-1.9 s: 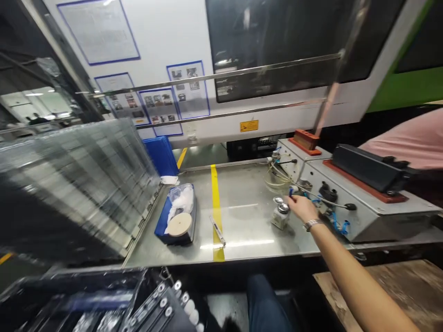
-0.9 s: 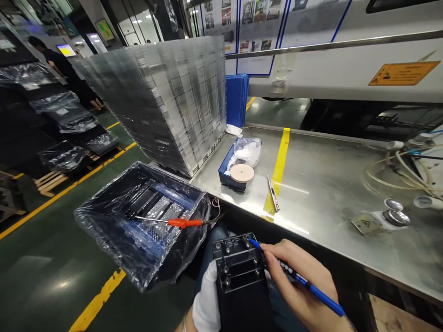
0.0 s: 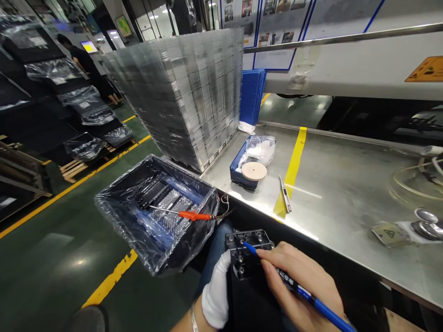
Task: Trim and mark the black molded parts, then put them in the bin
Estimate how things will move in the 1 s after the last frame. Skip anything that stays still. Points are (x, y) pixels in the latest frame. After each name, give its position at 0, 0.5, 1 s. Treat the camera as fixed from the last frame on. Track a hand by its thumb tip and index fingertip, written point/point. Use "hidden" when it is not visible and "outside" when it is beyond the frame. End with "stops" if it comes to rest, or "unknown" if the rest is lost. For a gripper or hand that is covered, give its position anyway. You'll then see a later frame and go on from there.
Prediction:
blue marker pen: (296, 287) (276, 274) (283, 296)
right hand: (268, 264)/(256, 260) (253, 253)/(241, 250) (262, 280)/(250, 275)

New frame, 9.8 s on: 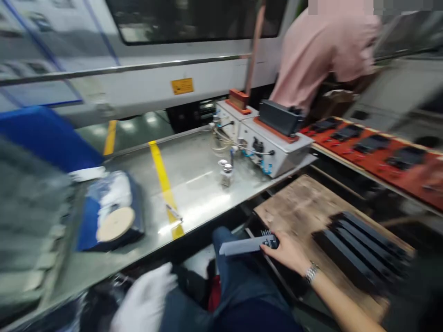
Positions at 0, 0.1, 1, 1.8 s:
black molded part: (249, 245) (225, 256) outside outside
silver utility knife: (174, 213) (174, 213) (178, 232) outside
right hand: (251, 243)/(254, 233) (234, 255)/(236, 238) (179, 231)/(190, 238) (180, 308)/(181, 320)

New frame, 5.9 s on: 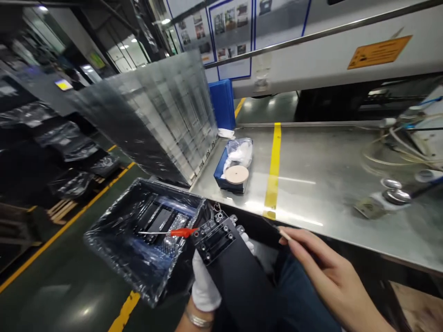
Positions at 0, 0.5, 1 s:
silver utility knife: (280, 231) (247, 239) (256, 238)
right hand: (290, 242)/(277, 235) (265, 252)/(250, 239) (276, 242)/(262, 231)

